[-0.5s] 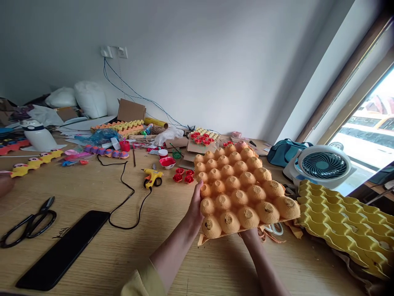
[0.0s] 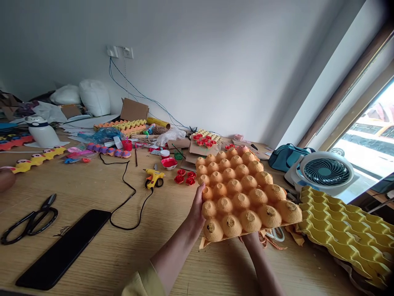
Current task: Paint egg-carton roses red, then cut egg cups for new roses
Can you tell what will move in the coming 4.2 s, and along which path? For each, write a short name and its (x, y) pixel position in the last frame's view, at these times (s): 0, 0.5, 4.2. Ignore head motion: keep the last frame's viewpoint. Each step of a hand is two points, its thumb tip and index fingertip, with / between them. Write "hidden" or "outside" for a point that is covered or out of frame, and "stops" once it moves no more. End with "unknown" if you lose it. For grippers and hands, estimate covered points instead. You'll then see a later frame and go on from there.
orange egg tray: (241, 193) (235, 185) (227, 187)
left hand: (205, 181)/(220, 175) (199, 177)/(213, 171) (202, 180)/(213, 174)

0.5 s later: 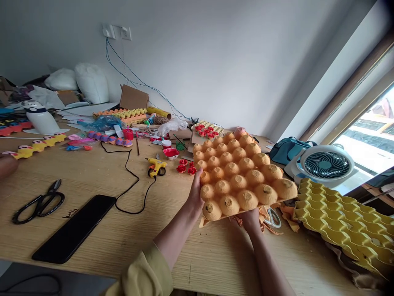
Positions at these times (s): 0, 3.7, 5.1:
right hand: (239, 197)/(240, 194) (236, 197)/(241, 187) (232, 202)/(243, 189)

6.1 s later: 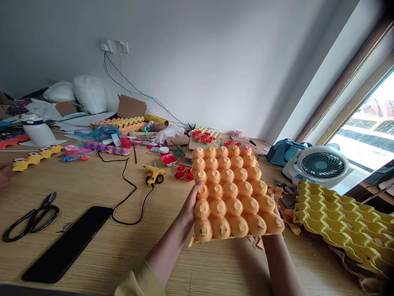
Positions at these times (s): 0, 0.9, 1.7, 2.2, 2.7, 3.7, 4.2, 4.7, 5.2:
orange egg tray: (232, 192) (241, 184) (244, 181) (296, 176) (276, 177) (230, 181) (234, 179) (247, 174) (244, 176)
left hand: (202, 181)/(213, 179) (189, 182)/(202, 184) (196, 186)/(192, 198) (210, 180)/(209, 188) (211, 177)/(212, 187) (198, 168)/(198, 168) (201, 168)/(204, 167) (219, 186)/(219, 184) (223, 193)/(219, 184)
right hand: (265, 203)/(247, 192) (277, 201)/(272, 193) (278, 201)/(273, 191) (323, 209)/(320, 196) (301, 202)/(296, 191) (263, 192)/(253, 183) (258, 193)/(255, 186) (266, 192)/(263, 184) (264, 191)/(260, 184)

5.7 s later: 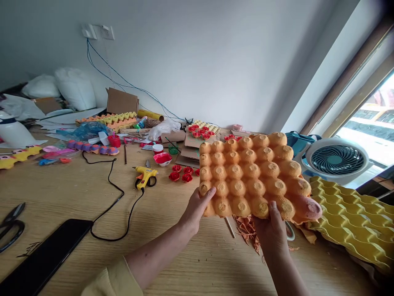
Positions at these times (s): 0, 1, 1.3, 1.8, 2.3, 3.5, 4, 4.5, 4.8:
orange egg tray: (252, 177) (244, 183) (245, 182) (245, 183) (251, 180) (243, 184) (245, 179) (246, 196) (241, 204)
left hand: (217, 186)/(216, 184) (220, 192)/(217, 191) (222, 193)/(219, 190) (224, 194)/(221, 192) (229, 198)/(224, 190) (236, 208)/(232, 199) (207, 176)/(206, 175) (202, 173)/(204, 174) (207, 178)/(202, 176)
right hand: (271, 199)/(271, 187) (277, 193)/(269, 184) (279, 194)/(270, 185) (282, 193)/(271, 184) (284, 196)/(279, 185) (284, 193)/(272, 184) (265, 205)/(266, 188) unknown

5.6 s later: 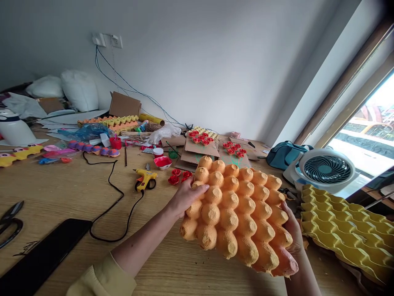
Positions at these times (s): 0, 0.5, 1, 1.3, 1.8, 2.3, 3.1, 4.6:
orange egg tray: (237, 214) (234, 215) (232, 217) (234, 217) (230, 220) (230, 222) (233, 221) (234, 215)
left hand: (211, 185)/(208, 181) (205, 176)/(199, 173) (204, 179)/(201, 173) (206, 181)/(203, 174) (200, 172)/(193, 172) (200, 172)/(193, 174) (199, 169)/(195, 172) (203, 174)/(204, 176)
right hand: (282, 199)/(264, 194) (283, 207)/(268, 198) (277, 204)/(263, 198) (280, 204)/(264, 197) (279, 209)/(264, 200) (274, 205)/(259, 198) (275, 204)/(260, 199) (282, 204)/(262, 195)

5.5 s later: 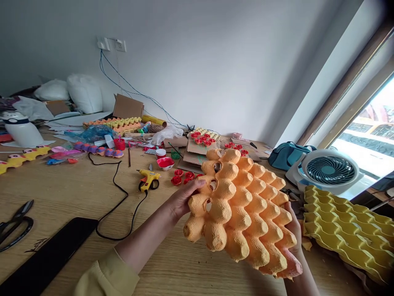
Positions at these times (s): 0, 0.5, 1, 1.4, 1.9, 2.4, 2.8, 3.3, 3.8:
orange egg tray: (243, 212) (241, 214) (240, 212) (241, 206) (237, 206) (236, 209) (241, 209) (249, 211) (248, 203)
left hand: (207, 181)/(213, 183) (206, 183)/(217, 193) (204, 182)/(216, 188) (207, 180)/(209, 180) (206, 179)/(207, 177) (206, 178)/(215, 186) (212, 181)/(221, 188) (215, 188)/(214, 198) (195, 170)/(196, 177)

